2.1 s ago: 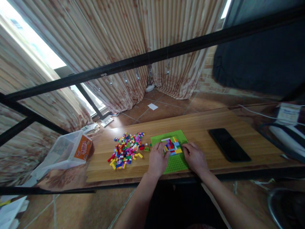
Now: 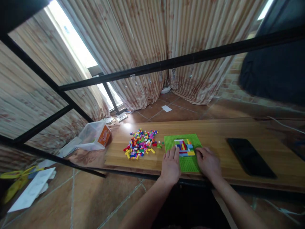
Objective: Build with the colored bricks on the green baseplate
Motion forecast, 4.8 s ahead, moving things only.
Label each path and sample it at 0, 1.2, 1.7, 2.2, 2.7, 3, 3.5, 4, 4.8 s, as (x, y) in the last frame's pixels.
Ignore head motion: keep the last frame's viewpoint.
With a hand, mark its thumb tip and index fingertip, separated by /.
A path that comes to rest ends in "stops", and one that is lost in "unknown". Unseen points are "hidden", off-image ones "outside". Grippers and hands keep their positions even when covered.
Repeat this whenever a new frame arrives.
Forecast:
left hand: (177, 161)/(179, 148) (159, 152)/(159, 150) (184, 145)/(185, 144) (185, 143)/(186, 145) (185, 142)/(186, 145) (185, 142)/(186, 144) (185, 144)/(184, 142) (185, 144)/(180, 138) (153, 160)/(156, 159)

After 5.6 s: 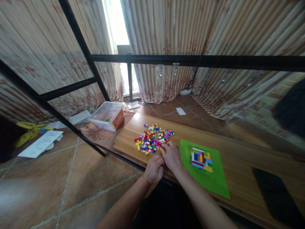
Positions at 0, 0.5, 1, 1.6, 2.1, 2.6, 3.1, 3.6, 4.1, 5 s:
yellow brick: (162, 148) (164, 149) (209, 166) (208, 158) (207, 159) (206, 157) (206, 156) (205, 157) stops
right hand: (162, 148)/(161, 148) (168, 147)/(166, 148) (214, 168)/(211, 166) (208, 159)/(206, 159) (208, 160)/(206, 160) (207, 158)/(204, 159) (207, 159)/(205, 156) (207, 158)/(203, 156) (208, 160)/(206, 155) (204, 154)/(205, 152)

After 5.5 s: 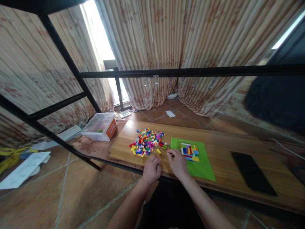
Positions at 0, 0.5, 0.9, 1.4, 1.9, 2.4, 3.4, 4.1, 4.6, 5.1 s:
long yellow brick: (159, 151) (161, 151) (201, 159) (197, 151) (196, 150) (195, 152) hidden hidden hidden hidden
lime green brick: (165, 147) (165, 147) (165, 147) (165, 147) (165, 147) (165, 147) (165, 147) (164, 145) (174, 146) (185, 146)
left hand: (157, 165)/(160, 167) (157, 163)/(160, 167) (158, 162)/(160, 167) (158, 162)/(160, 166) (158, 162)/(161, 166) (158, 162)/(161, 166) (158, 163)/(160, 166) (164, 149)/(167, 146) (175, 148)/(177, 148) (184, 146)/(186, 148)
right hand: (168, 153)/(165, 154) (162, 153)/(161, 153) (206, 162)/(201, 160) (198, 154)/(194, 155) (199, 154)/(197, 151) (193, 149)/(197, 148) (207, 150)/(199, 153) (201, 153)/(197, 155) stops

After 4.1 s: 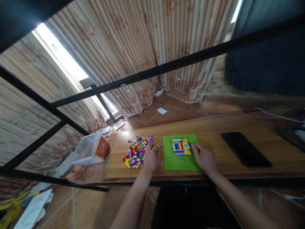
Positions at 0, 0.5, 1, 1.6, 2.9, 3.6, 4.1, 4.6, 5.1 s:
lime green brick: (157, 148) (165, 147) (176, 143) (176, 143) (174, 144) (179, 146) stops
left hand: (157, 153)/(160, 148) (166, 149)/(169, 148) (175, 144)/(178, 145) (174, 143)/(178, 146) (175, 144)/(174, 144) (144, 166)/(144, 165) (124, 170)/(124, 166) (131, 169)/(128, 166) (127, 168)/(127, 166)

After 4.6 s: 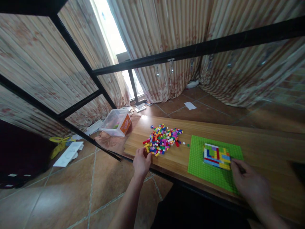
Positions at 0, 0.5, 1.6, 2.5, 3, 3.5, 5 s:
yellow brick: (147, 149) (147, 148) (208, 151) (210, 154) stops
left hand: (149, 153)/(147, 149) (146, 151)/(146, 149) (208, 153)/(212, 156) (208, 152)/(208, 152) (179, 165)/(180, 165) (151, 156)/(151, 153) (158, 151)/(156, 152)

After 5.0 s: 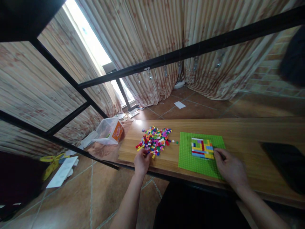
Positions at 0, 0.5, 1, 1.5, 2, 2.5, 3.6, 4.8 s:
small purple brick: (147, 153) (174, 149) (191, 141) (193, 142) hidden hidden hidden hidden
left hand: (151, 154)/(149, 154) (175, 151)/(175, 149) (194, 141)/(193, 141) (194, 143)/(193, 142) (192, 143)/(192, 142) (193, 142)/(191, 142) (193, 144)/(193, 144) (154, 154)/(156, 153)

